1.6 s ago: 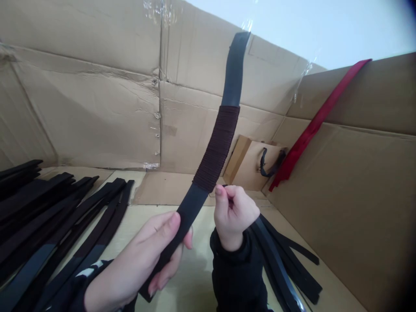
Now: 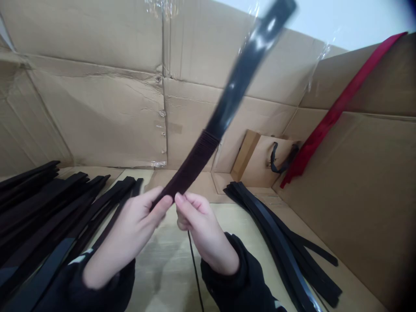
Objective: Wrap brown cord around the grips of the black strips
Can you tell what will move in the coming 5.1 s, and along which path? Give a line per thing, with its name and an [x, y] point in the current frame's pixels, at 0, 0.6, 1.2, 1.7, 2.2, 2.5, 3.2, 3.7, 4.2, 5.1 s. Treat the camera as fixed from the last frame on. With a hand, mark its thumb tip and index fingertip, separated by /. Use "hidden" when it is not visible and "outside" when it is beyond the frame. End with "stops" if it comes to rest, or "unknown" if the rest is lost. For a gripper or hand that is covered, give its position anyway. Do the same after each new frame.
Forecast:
black curved strip with brown wrapped grip: [194, 165] [195, 234] [193, 192] [196, 174] [216, 167] [235, 162] [223, 159] [214, 161] [213, 168] [218, 168]
brown cord: [194, 260] [191, 281] [206, 277] [204, 258] [214, 254] [223, 256] [229, 259] [234, 278] [203, 210] [225, 244]
left hand: [173, 197]/[167, 214] [188, 275]/outside [181, 213]/[189, 279] [183, 188]/[186, 228] [206, 213]/[209, 218] [202, 197]/[204, 221] [201, 196]/[209, 232] [193, 195]/[196, 218] [195, 198]/[192, 236] [190, 192]/[209, 222]
right hand: [175, 198]/[184, 220] [195, 278]/[200, 290] [197, 236]/[198, 278] [191, 205]/[196, 221] [201, 196]/[199, 192] [208, 194]/[203, 183] [207, 200]/[201, 190] [205, 196]/[202, 194] [200, 207]/[189, 195] [205, 201]/[195, 200]

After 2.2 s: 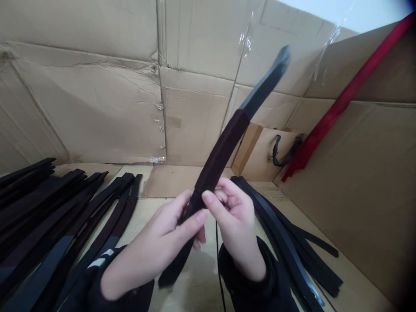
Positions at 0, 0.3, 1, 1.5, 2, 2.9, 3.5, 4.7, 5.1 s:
black curved strip with brown wrapped grip: [218, 160] [239, 155] [226, 151] [215, 154] [214, 162] [220, 161] [235, 151] [230, 165] [228, 168]
brown cord: [218, 256] [227, 257] [234, 261] [239, 281] [204, 207] [229, 245] [228, 231] [237, 239] [235, 245]
left hand: [208, 210]/[210, 215] [202, 193]/[205, 218] [201, 192]/[211, 231] [193, 191]/[196, 215] [195, 195]/[193, 236] [190, 188]/[211, 220] [206, 206]/[207, 193] [198, 201]/[203, 234] [196, 202]/[208, 240]
right hand: [202, 192]/[199, 188] [209, 190]/[204, 178] [209, 197]/[202, 186] [206, 192]/[203, 190] [201, 204]/[189, 191] [206, 198]/[196, 196] [211, 190]/[210, 180] [217, 204]/[209, 202] [212, 210]/[198, 192]

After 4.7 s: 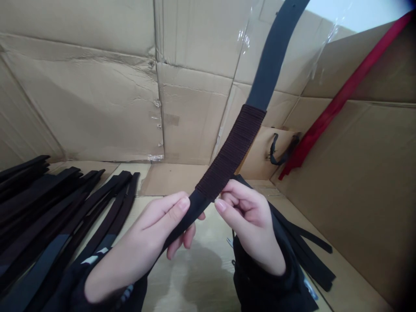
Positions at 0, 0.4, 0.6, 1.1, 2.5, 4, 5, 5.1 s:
black curved strip with brown wrapped grip: [226, 162] [224, 165] [227, 164] [210, 158] [190, 155] [217, 162] [231, 171] [233, 172]
brown cord: [233, 236] [230, 242] [230, 240] [198, 209] [208, 274] [190, 300] outside outside
black-handled thread snips: hidden hidden hidden hidden [241, 256] [236, 238] [217, 234] [218, 236]
left hand: [193, 198]/[198, 231] [192, 199]/[204, 237] [195, 205]/[201, 247] [189, 190]/[198, 221] [203, 206]/[189, 216] [202, 232]/[187, 244] [204, 254]/[198, 253] [204, 256]/[202, 251]
right hand: [213, 201]/[205, 199] [208, 207]/[194, 189] [211, 203]/[197, 190] [195, 203]/[188, 198] [224, 224]/[219, 211] [228, 262]/[220, 227] [196, 255]/[198, 255] [198, 255]/[202, 260]

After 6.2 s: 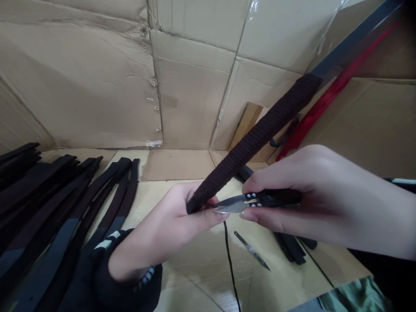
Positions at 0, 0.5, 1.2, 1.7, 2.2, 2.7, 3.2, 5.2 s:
black curved strip with brown wrapped grip: [252, 143] [258, 142] [248, 145] [260, 149] [266, 151] [267, 153] [269, 146] [273, 148]
brown cord: [229, 260] [233, 262] [230, 261] [232, 265] stops
black-handled thread snips: [255, 200] [246, 200] [266, 195] [261, 198] [251, 204] [250, 207] [252, 205] hidden
left hand: [232, 212]/[220, 215] [236, 222]/[238, 212] [229, 210]/[219, 216] [234, 220]/[231, 220] [230, 228]/[240, 216] [237, 225]/[241, 216] [243, 219]/[239, 224] [239, 229]/[234, 225]
right hand: [245, 209]/[251, 213] [235, 214]/[243, 214] [254, 208]/[262, 211] [246, 209]/[256, 213] [243, 221]/[241, 222] [244, 220]/[242, 224] [241, 221]/[244, 219] unknown

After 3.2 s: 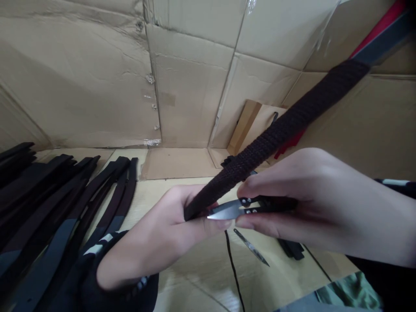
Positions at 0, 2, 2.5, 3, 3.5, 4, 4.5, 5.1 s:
black curved strip with brown wrapped grip: [268, 143] [273, 146] [262, 138] [243, 140] [216, 161] [212, 169] [203, 165] [214, 152]
brown cord: [233, 266] [233, 268] [233, 265] [234, 267] [253, 237] [231, 237] [216, 228] [216, 228]
black-handled thread snips: hidden hidden hidden [276, 195] [232, 258] stops
slim metal blade tool: [252, 247] [252, 247] [252, 247] [252, 247] [252, 247] [252, 247] [259, 232] hidden
left hand: [240, 220]/[236, 226] [237, 231]/[231, 228] [232, 214]/[214, 222] [226, 210]/[208, 209] [212, 187]/[206, 189] [207, 191]/[205, 190] [202, 185]/[198, 187] [203, 175]/[198, 180]

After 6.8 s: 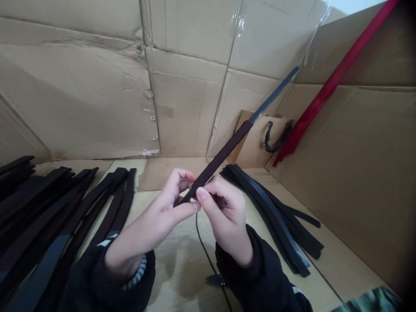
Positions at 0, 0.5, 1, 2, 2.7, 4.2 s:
black curved strip with brown wrapped grip: [218, 160] [221, 156] [215, 154] [207, 147] [188, 142] [186, 141]
slim metal blade tool: [220, 202] [222, 198] [223, 194] [291, 212] [199, 202] [182, 203]
left hand: [201, 199]/[197, 186] [197, 179]/[200, 190] [198, 178]/[200, 196] [190, 176]/[198, 185] [179, 171]/[187, 181] [178, 173]/[177, 191]
right hand: [199, 190]/[199, 209] [204, 193]/[202, 210] [201, 187]/[213, 199] [301, 218]/[261, 204] [207, 226]/[193, 225] [182, 220]/[182, 206]

